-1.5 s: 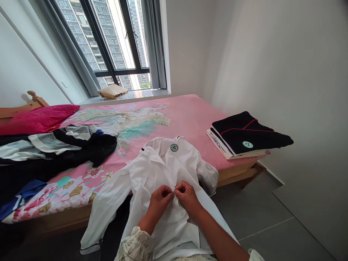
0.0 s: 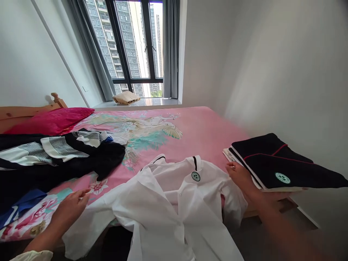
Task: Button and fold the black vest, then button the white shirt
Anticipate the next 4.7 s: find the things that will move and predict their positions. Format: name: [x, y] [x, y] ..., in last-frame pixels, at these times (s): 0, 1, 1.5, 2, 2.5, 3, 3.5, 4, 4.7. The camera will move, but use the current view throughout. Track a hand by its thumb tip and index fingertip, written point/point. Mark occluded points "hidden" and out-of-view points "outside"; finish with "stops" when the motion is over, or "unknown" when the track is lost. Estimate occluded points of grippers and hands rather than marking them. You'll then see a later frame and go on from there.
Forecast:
white shirt with black trim: [177, 221] [177, 215] [178, 204] [179, 197] [179, 195] [181, 191] stops
left hand: [91, 193]/[92, 192] [140, 166]/[142, 164] [133, 157]/[133, 154] [167, 181]/[169, 180] [174, 183]/[176, 184] [181, 174]/[178, 177] [179, 173]/[177, 177] [173, 184]/[179, 179] [175, 178]/[178, 181]

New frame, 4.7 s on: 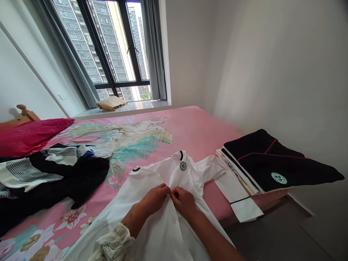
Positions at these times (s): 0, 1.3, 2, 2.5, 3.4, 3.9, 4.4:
white shirt with black trim: [172, 212] [172, 214] [173, 216] [173, 218] [172, 218] [163, 240] outside
left hand: [166, 194]/[170, 197] [165, 196]/[168, 192] [166, 198]/[168, 201] [167, 200]/[169, 199] [169, 205]/[170, 207] [174, 254]/outside unknown
right hand: [173, 195]/[173, 197] [174, 198]/[173, 199] [172, 197]/[172, 201] [171, 197]/[173, 200] [174, 183]/[175, 176] [179, 222]/[175, 213] outside

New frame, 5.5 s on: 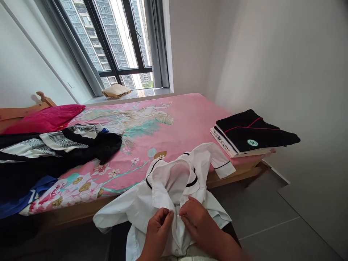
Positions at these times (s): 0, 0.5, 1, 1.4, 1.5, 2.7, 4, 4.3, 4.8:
left hand: [173, 212]/[169, 223] [176, 216]/[175, 225] [170, 223]/[172, 225] [171, 224]/[173, 226] [172, 224]/[173, 227] [177, 220]/[176, 224] [163, 206]/[163, 202] [168, 200]/[167, 198] [170, 200]/[170, 202]
right hand: [185, 218]/[181, 217] [183, 215]/[181, 219] [182, 219]/[180, 223] [183, 221]/[182, 223] [182, 223]/[182, 221] [182, 219]/[185, 221] [180, 191]/[177, 193] [177, 193]/[176, 196] [173, 196]/[172, 195]

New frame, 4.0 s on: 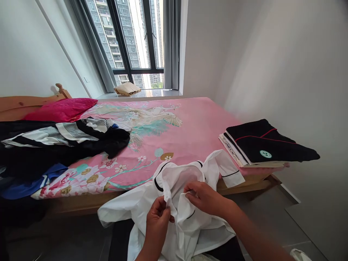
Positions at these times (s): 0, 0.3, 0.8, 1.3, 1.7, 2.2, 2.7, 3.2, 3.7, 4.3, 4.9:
white shirt with black trim: [175, 216] [175, 214] [177, 212] [178, 215] [179, 216] [180, 218] [180, 220] [180, 220] [180, 221] [179, 223] [181, 224]
left hand: [172, 207]/[170, 203] [176, 201]/[175, 199] [179, 202]/[177, 204] [178, 203]/[177, 206] [181, 205]/[180, 205] [181, 206]/[179, 207] [182, 205]/[181, 207] [182, 206]/[182, 208] [182, 207]/[182, 207] [179, 211]/[178, 211] [180, 216]/[181, 221]
right hand: [190, 195]/[186, 195] [186, 196]/[185, 199] [182, 198]/[181, 197] [184, 201]/[183, 203] [183, 203]/[183, 205] [185, 204]/[186, 207] [184, 206]/[188, 207] [184, 206]/[186, 207] [187, 210]/[188, 215] [184, 212]/[184, 213] [184, 212]/[191, 212]

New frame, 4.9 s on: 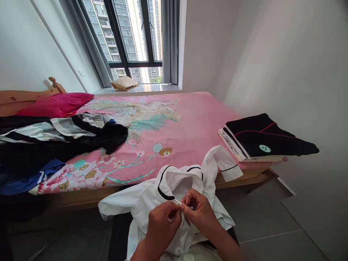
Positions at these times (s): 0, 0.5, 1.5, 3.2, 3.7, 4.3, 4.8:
white shirt with black trim: [178, 217] [178, 218] [178, 217] [181, 195] [182, 183] [176, 205] [179, 205]

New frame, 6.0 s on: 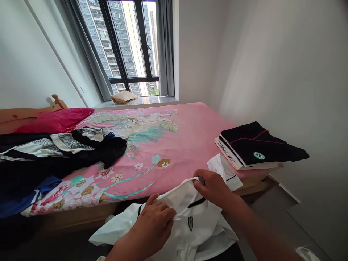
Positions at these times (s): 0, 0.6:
white shirt with black trim: [179, 228] [176, 221]
left hand: [168, 219]/[176, 221] [169, 193]/[170, 195]
right hand: [196, 180]/[195, 180] [173, 196]/[171, 188]

